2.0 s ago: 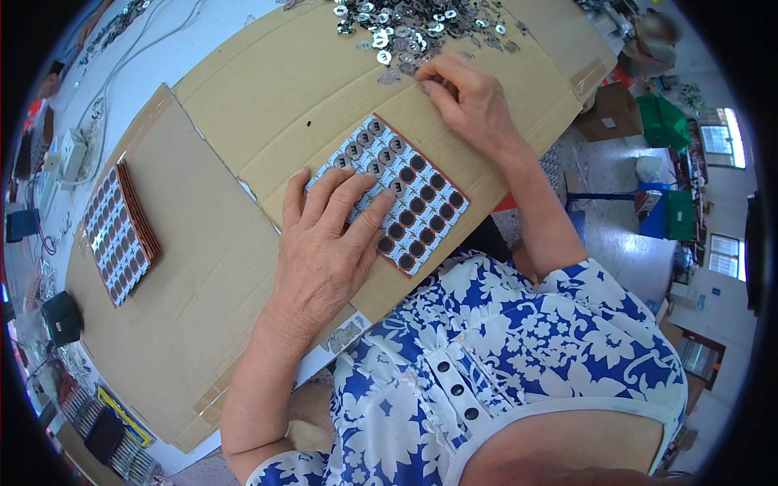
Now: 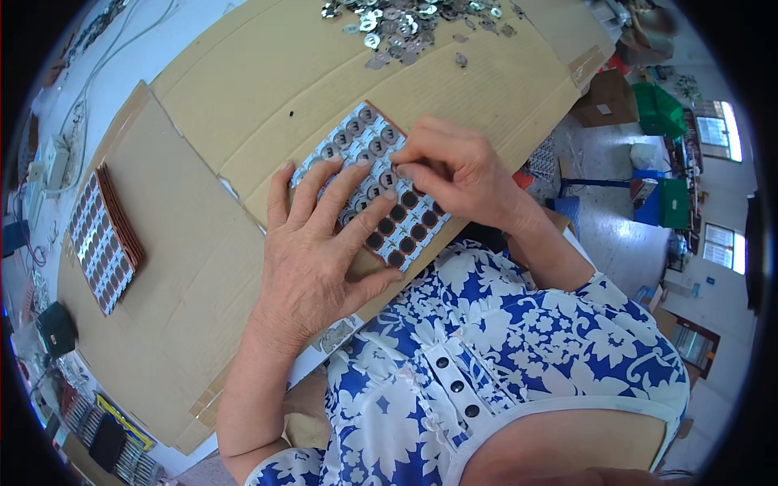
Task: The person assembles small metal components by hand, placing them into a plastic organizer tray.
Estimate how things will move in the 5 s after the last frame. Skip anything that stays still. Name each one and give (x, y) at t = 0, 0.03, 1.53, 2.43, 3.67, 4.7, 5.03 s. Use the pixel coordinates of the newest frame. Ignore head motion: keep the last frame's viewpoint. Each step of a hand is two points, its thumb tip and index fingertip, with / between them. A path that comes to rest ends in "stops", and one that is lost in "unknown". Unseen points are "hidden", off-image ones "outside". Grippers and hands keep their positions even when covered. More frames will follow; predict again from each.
small round metal piece: (396, 168) (395, 169) (366, 148) stops
small round metal piece: hidden hidden (413, 160) (410, 159) (403, 151) (375, 134) (375, 134)
left hand: (388, 277)/(390, 202) (391, 276)/(390, 203) (397, 279)/(390, 202) (390, 276)/(389, 199) (389, 270)/(382, 195) (374, 246)/(358, 181) (370, 243)/(357, 182)
right hand: (409, 169)/(405, 160) (409, 171)/(405, 162) (418, 158)/(418, 152) (416, 169)/(418, 161) (414, 165)/(405, 143) (466, 81)/(462, 61) (394, 67)/(382, 57)

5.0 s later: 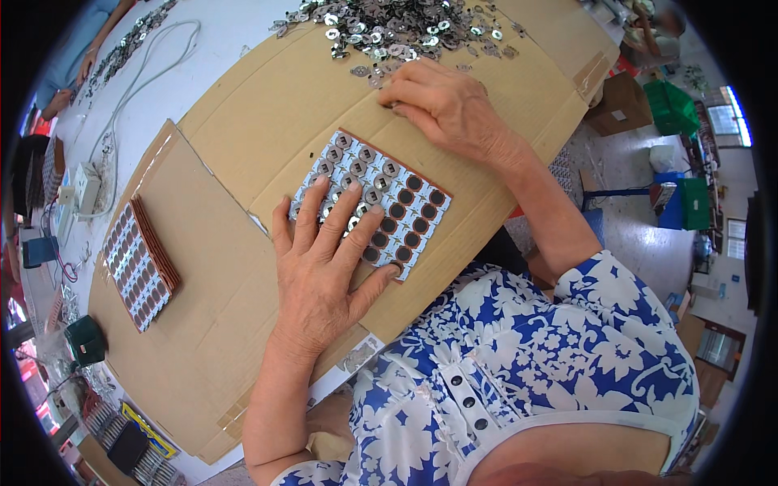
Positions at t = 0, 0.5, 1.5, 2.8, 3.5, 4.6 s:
small round metal piece: (388, 103) (394, 109) (391, 229) (374, 254) stops
small round metal piece: (450, 131) (450, 131) (450, 131) (446, 140) (397, 224) (382, 239)
left hand: (390, 269)/(376, 213) (390, 269)/(378, 211) (346, 251)/(356, 208) (343, 259)/(357, 209) (347, 257)/(361, 207) (350, 257)/(358, 211)
right hand: (405, 102)/(392, 94) (407, 110)/(404, 102) (394, 231)/(383, 223) (458, 141)/(455, 132) (399, 223)/(377, 211) (394, 238)/(385, 232)

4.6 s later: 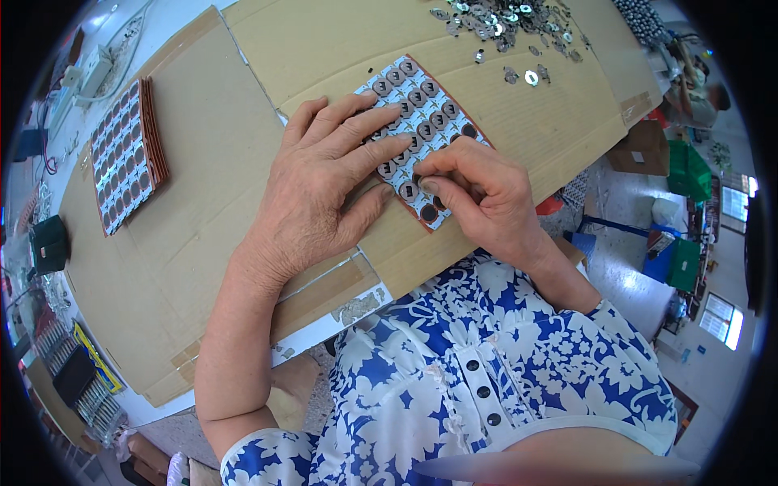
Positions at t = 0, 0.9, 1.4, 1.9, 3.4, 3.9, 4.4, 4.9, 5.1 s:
small round metal piece: (480, 56) (482, 56) (439, 165) (434, 170) stops
small round metal piece: (531, 78) (531, 78) (531, 78) (531, 78) (468, 151) (460, 171) (447, 168) stops
left hand: (377, 192)/(403, 143) (372, 190)/(401, 144) (375, 188)/(401, 145) (404, 208)/(409, 145) (403, 203)/(406, 148) (398, 200)/(405, 146) (398, 203)/(405, 149) (401, 214)/(408, 149) (399, 214)/(405, 151)
right hand: (431, 184)/(425, 174) (490, 69)/(488, 57) (449, 160)/(442, 149) (444, 174)/(444, 160) (473, 156)/(459, 134) (467, 167)/(442, 138) (453, 161)/(414, 119) (453, 170)/(458, 158) (453, 172)/(453, 160)

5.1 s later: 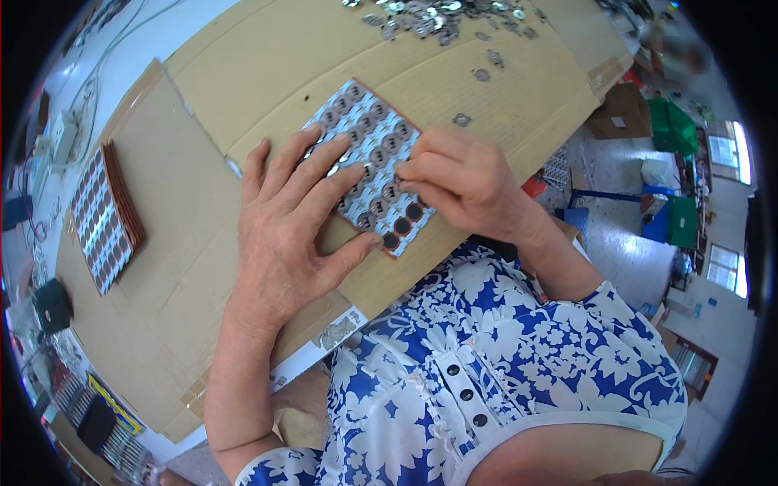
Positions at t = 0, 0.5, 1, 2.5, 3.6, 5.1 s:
small round metal piece: (462, 120) (457, 121) (417, 165) stops
small round metal piece: (481, 75) (481, 75) (481, 75) (427, 148) (417, 153) (425, 155)
left hand: (361, 235)/(354, 173) (368, 237)/(353, 170) (361, 234)/(356, 173) (365, 233)/(378, 182) (360, 236)/(375, 180) (368, 238)/(383, 185)
right hand: (410, 183)/(405, 172) (469, 125)/(467, 115) (427, 159)/(418, 151) (431, 148)/(419, 139) (425, 165)/(420, 144) (438, 170)/(427, 153)

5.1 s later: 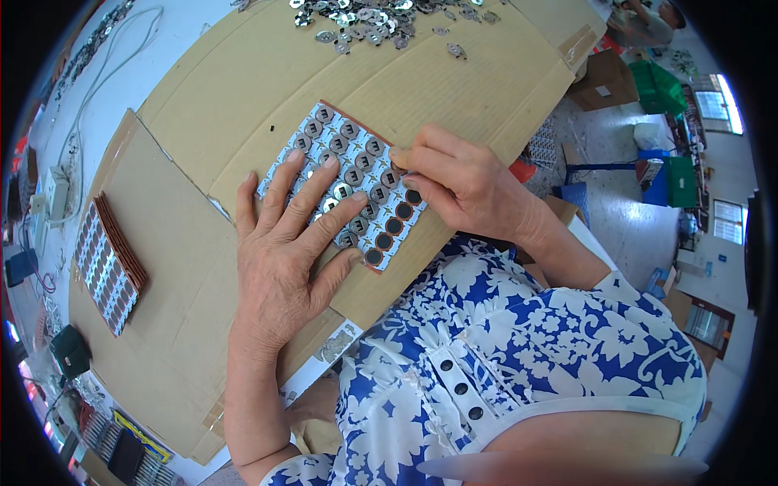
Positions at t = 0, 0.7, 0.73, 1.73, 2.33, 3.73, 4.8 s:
small round metal piece: (399, 164) (401, 168) (401, 169) (407, 170) (407, 172) (408, 173) (440, 99)
left hand: (354, 253)/(360, 200) (355, 254)/(359, 203) (355, 254)/(359, 203) (363, 257)/(358, 206) (359, 263)/(361, 209) (362, 268)/(349, 207) (70, 166)/(63, 178)
right hand: (413, 176)/(399, 162) (411, 174)/(401, 167) (410, 174)/(400, 167) (411, 171)/(411, 168) (412, 174)/(413, 162) (404, 179)/(403, 162) (444, 102)/(437, 93)

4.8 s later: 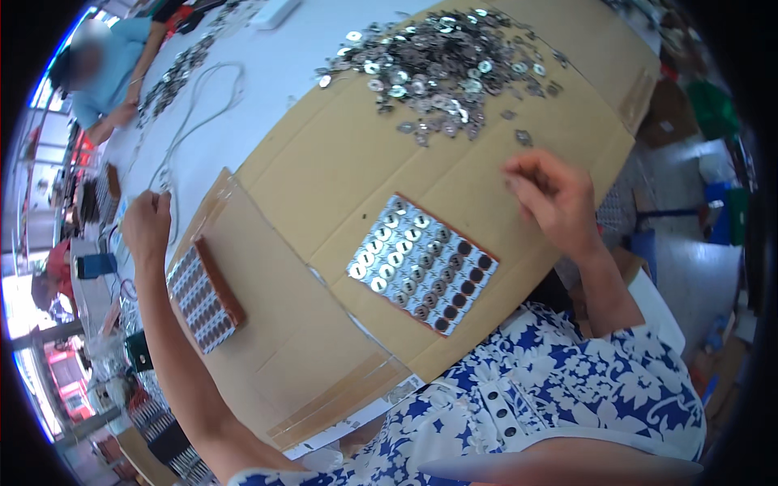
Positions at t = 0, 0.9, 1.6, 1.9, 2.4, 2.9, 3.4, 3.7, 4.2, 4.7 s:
small round metal piece: (507, 177) (513, 129) stops
small round metal piece: (523, 137) (523, 137) (480, 207) (484, 212) (480, 230) (463, 236) (465, 235) (466, 234) (465, 237) (456, 216)
left hand: (165, 197)/(157, 205) (432, 324)/(422, 278) (432, 318)/(424, 275) (432, 317)/(425, 274) (432, 316)/(428, 271) (432, 318)/(435, 275) (435, 318)/(437, 275) (435, 316)/(438, 276) (426, 311)/(433, 267) (418, 295)/(415, 248)
right hand: (510, 182)/(504, 173) (499, 165)/(495, 154) (484, 205)/(473, 194) (490, 209)/(477, 196) (488, 228)/(483, 222) (473, 234)/(469, 227) (474, 234)/(467, 226) (475, 238)/(469, 229) (476, 243)/(465, 229) (482, 172)/(475, 164)

